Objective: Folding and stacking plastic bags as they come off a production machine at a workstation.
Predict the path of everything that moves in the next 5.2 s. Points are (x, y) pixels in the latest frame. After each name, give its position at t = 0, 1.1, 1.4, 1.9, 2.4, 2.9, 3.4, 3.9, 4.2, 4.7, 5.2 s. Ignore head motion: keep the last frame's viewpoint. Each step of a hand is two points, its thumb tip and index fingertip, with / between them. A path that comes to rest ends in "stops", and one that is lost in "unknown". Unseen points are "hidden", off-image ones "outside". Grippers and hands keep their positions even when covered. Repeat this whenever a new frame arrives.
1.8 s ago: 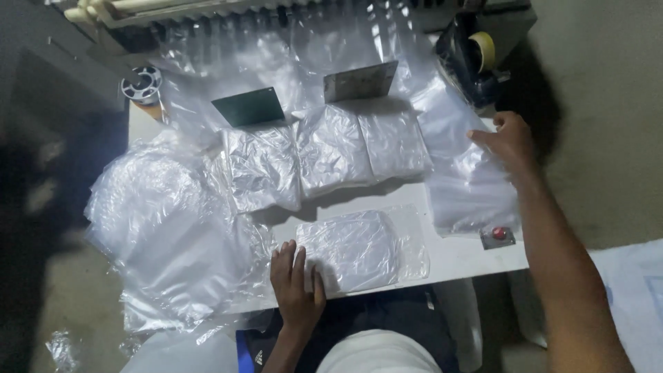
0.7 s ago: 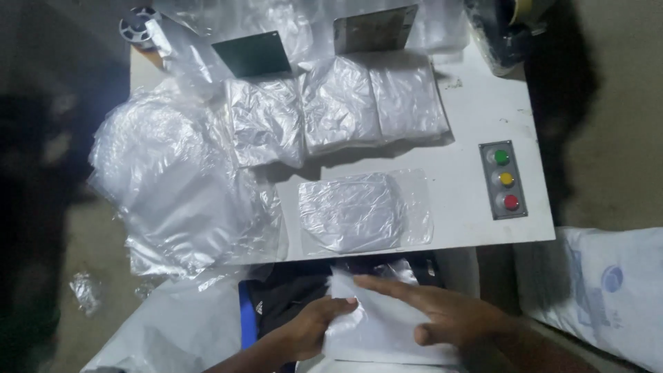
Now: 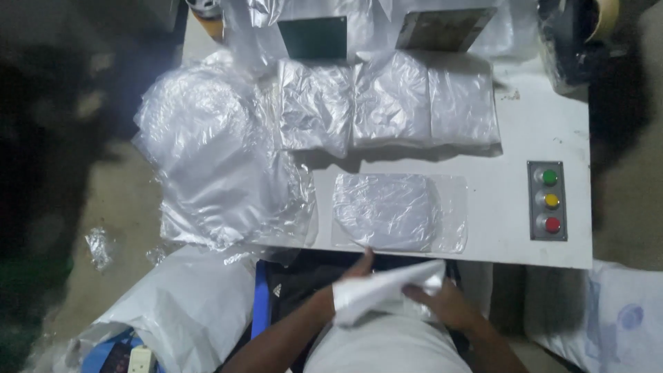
stack of clear plastic bags: (388, 290) (397, 207) (393, 211) (396, 212) (409, 236) (453, 230) (453, 242) (426, 228) (442, 218) (448, 208) (423, 189)
wrapped bundle of folded bags: (386, 211) (386, 211) (386, 211) (387, 223) (391, 248) (443, 239) (453, 245) (420, 242) (442, 230) (449, 214) hidden
single clear plastic bag: hidden hidden hidden hidden (241, 199) (312, 198) (431, 200) (408, 192) (420, 197) (442, 196) (423, 189)
left hand: (360, 255)/(396, 275) (389, 219)/(386, 186) (385, 212)/(359, 179) (381, 212)/(344, 178) (247, 195)/(240, 196) (332, 197)/(339, 189) (356, 199)/(383, 207) (377, 214)/(375, 205) (388, 221)/(376, 227) (404, 231)/(413, 227) (442, 270)/(449, 265)
right hand: (406, 289)/(409, 282) (353, 225)/(365, 181) (426, 213)/(457, 186) (406, 222)/(409, 208) (416, 250)/(411, 222) (466, 236)/(465, 223) (472, 284)/(469, 250) (447, 266)/(450, 241) (459, 230)/(452, 217) (450, 227)/(447, 223) (463, 205)/(455, 190)

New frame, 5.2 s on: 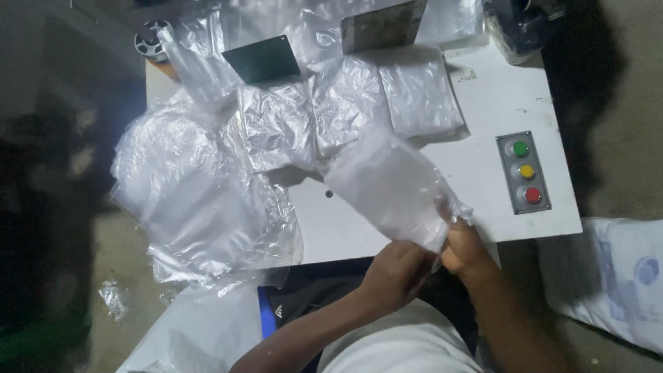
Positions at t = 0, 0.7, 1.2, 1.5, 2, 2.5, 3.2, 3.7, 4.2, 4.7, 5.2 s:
stack of clear plastic bags: (394, 192) (366, 216) (370, 208) (390, 232) (395, 249) (394, 259) (359, 222) (345, 198) (376, 191) (435, 172) (414, 96)
single clear plastic bag: (394, 192) (366, 217) (370, 209) (390, 229) (395, 250) (394, 259) (358, 222) (344, 199) (376, 191) (436, 173) (415, 96)
left hand: (425, 269)/(429, 263) (386, 254)/(391, 231) (365, 217)/(368, 189) (370, 254)/(369, 232) (387, 218)/(377, 203) (382, 233)/(377, 215) (345, 225)/(341, 227) (352, 223)/(346, 217) (407, 221)/(405, 216) (413, 252)/(415, 235) (375, 236)/(374, 236)
right hand: (436, 200)/(429, 185) (405, 190)/(413, 164) (374, 202)/(389, 165) (387, 240)/(375, 231) (406, 210)/(405, 200) (396, 230)/(394, 213) (509, 94)/(497, 91) (555, 13)/(558, 29) (407, 202)/(415, 215) (455, 157)/(446, 155) (406, 89)/(412, 50)

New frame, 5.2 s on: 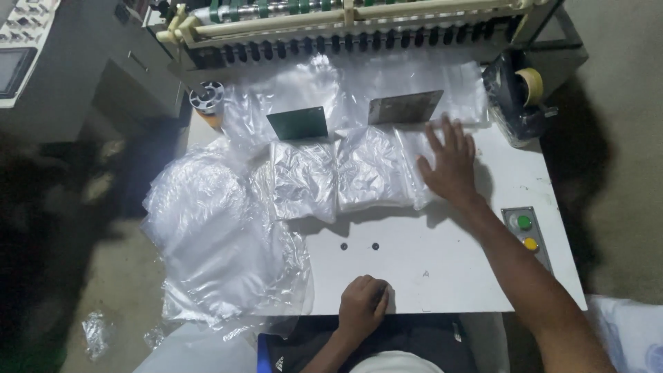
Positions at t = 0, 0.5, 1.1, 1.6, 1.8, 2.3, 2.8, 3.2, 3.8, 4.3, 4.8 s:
stack of clear plastic bags: (285, 95) (285, 95) (285, 95) (282, 99) (200, 85) (343, 258) (391, 252) (382, 260) (379, 293) (384, 294) (417, 276)
stack of clear plastic bags: (414, 85) (414, 85) (414, 85) (426, 82) (479, 106) (497, 184) stops
single clear plastic bag: hidden hidden hidden hidden hidden hidden hidden hidden hidden (236, 262) (275, 255)
left hand: (385, 289)/(384, 290) (298, 213)/(287, 202) (217, 113)/(243, 130) (260, 115)/(248, 114) (229, 119)/(195, 119) (309, 272)/(314, 242) (370, 279)/(358, 274) (350, 269)/(349, 284) (363, 281)/(370, 273) (258, 267)/(247, 271) (300, 261)/(308, 257)
right hand: (422, 157)/(429, 125) (459, 131)/(465, 120) (471, 82)/(484, 95) (448, 95)/(471, 95) (501, 135)/(514, 118) (458, 261)/(408, 245) (430, 281)/(445, 258) (410, 317)/(435, 256) (393, 308)/(384, 287) (389, 298)/(381, 274) (433, 274)/(435, 259)

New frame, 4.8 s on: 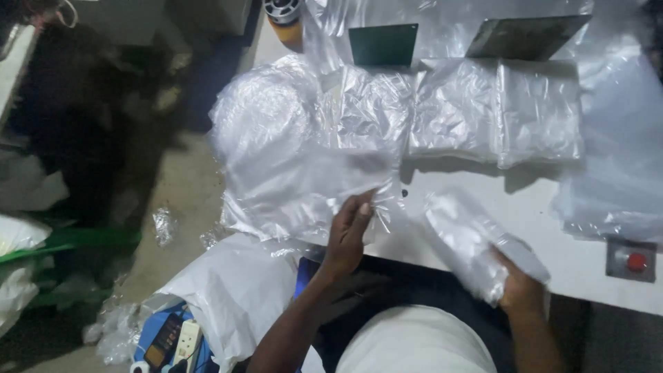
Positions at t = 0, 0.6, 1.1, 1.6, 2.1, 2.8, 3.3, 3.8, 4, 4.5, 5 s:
stack of clear plastic bags: (479, 243) (475, 249) (450, 269) (478, 235) (457, 213) (443, 230) (442, 219) stops
stack of clear plastic bags: (616, 155) (616, 155) (616, 155) (616, 155) (616, 155) (616, 155) (616, 155) (616, 155) (616, 155) outside (459, 325)
single clear plastic bag: (337, 192) (492, 222) (486, 230) (480, 213) (460, 213) (444, 228) (458, 220) (451, 221) stops
left hand: (362, 203)/(370, 200) (423, 213)/(422, 211) (413, 227)/(412, 229) (429, 230)/(444, 215) (482, 282)/(479, 277) (442, 230)/(433, 191) (408, 216)/(407, 187) (395, 226)/(397, 203) (390, 233)/(392, 215) (528, 250)/(477, 155) (426, 316)/(439, 324)
right hand: (500, 245)/(505, 230) (477, 291)/(470, 258) (478, 276)/(484, 254) (464, 255)/(463, 232) (494, 223)/(475, 220) (473, 227)/(469, 212) (372, 223)/(385, 180) (636, 165)/(648, 154) outside (624, 243)/outside (547, 348)/(504, 282)

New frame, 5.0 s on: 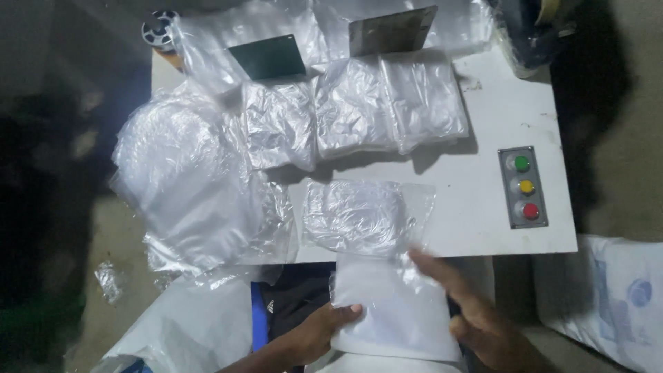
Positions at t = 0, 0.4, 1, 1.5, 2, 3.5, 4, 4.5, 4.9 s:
stack of clear plastic bags: (357, 216) (357, 216) (357, 216) (357, 216) (357, 216) (463, 228) (405, 235) (367, 257) (397, 226)
stack of clear plastic bags: (392, 309) (376, 325) (384, 227) (361, 215) (362, 217) (476, 215) (410, 228) (373, 242) (399, 219)
single clear plastic bag: hidden hidden hidden hidden hidden (348, 228) (366, 217) (367, 216) (396, 204)
left hand: (360, 309)/(378, 312) (338, 284)/(338, 265) (347, 264)/(341, 215) (353, 216)/(346, 187) (357, 214)/(326, 184) (334, 213)/(350, 203) (330, 209)/(338, 204) (352, 222)/(346, 219) (356, 218)/(358, 198)
right hand: (449, 313)/(418, 260) (381, 323)/(348, 317) (394, 247)/(390, 227) (345, 227)/(360, 189) (395, 224)/(433, 195) (481, 222)/(486, 213) (430, 267)/(417, 237) (435, 243)/(434, 233) (396, 241)/(393, 222)

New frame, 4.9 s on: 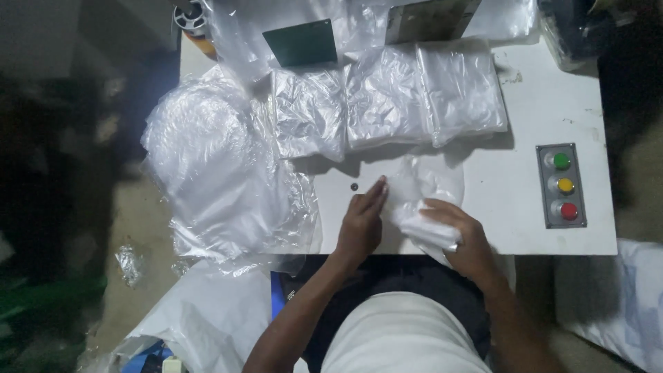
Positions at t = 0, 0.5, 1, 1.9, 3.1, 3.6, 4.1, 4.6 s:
stack of clear plastic bags: (427, 212) (401, 200) (402, 215) (413, 215) (415, 256) (365, 189) (379, 184) (391, 201)
single clear plastic bag: (425, 197) (401, 200) (402, 215) (413, 215) (415, 256) (365, 189) (379, 184) (391, 201)
left hand: (383, 211)/(386, 190) (434, 237)/(437, 227) (455, 271)/(455, 250) (397, 240)/(389, 215) (413, 233)/(400, 206) (359, 210)/(352, 211) (382, 207)/(379, 193) (419, 215)/(418, 211)
right hand: (424, 235)/(421, 215) (423, 228)/(427, 209) (445, 200)/(438, 190) (416, 222)/(423, 197) (414, 225)/(426, 226) outside/(642, 5) (589, 74)/(589, 81) (425, 206)/(434, 221)

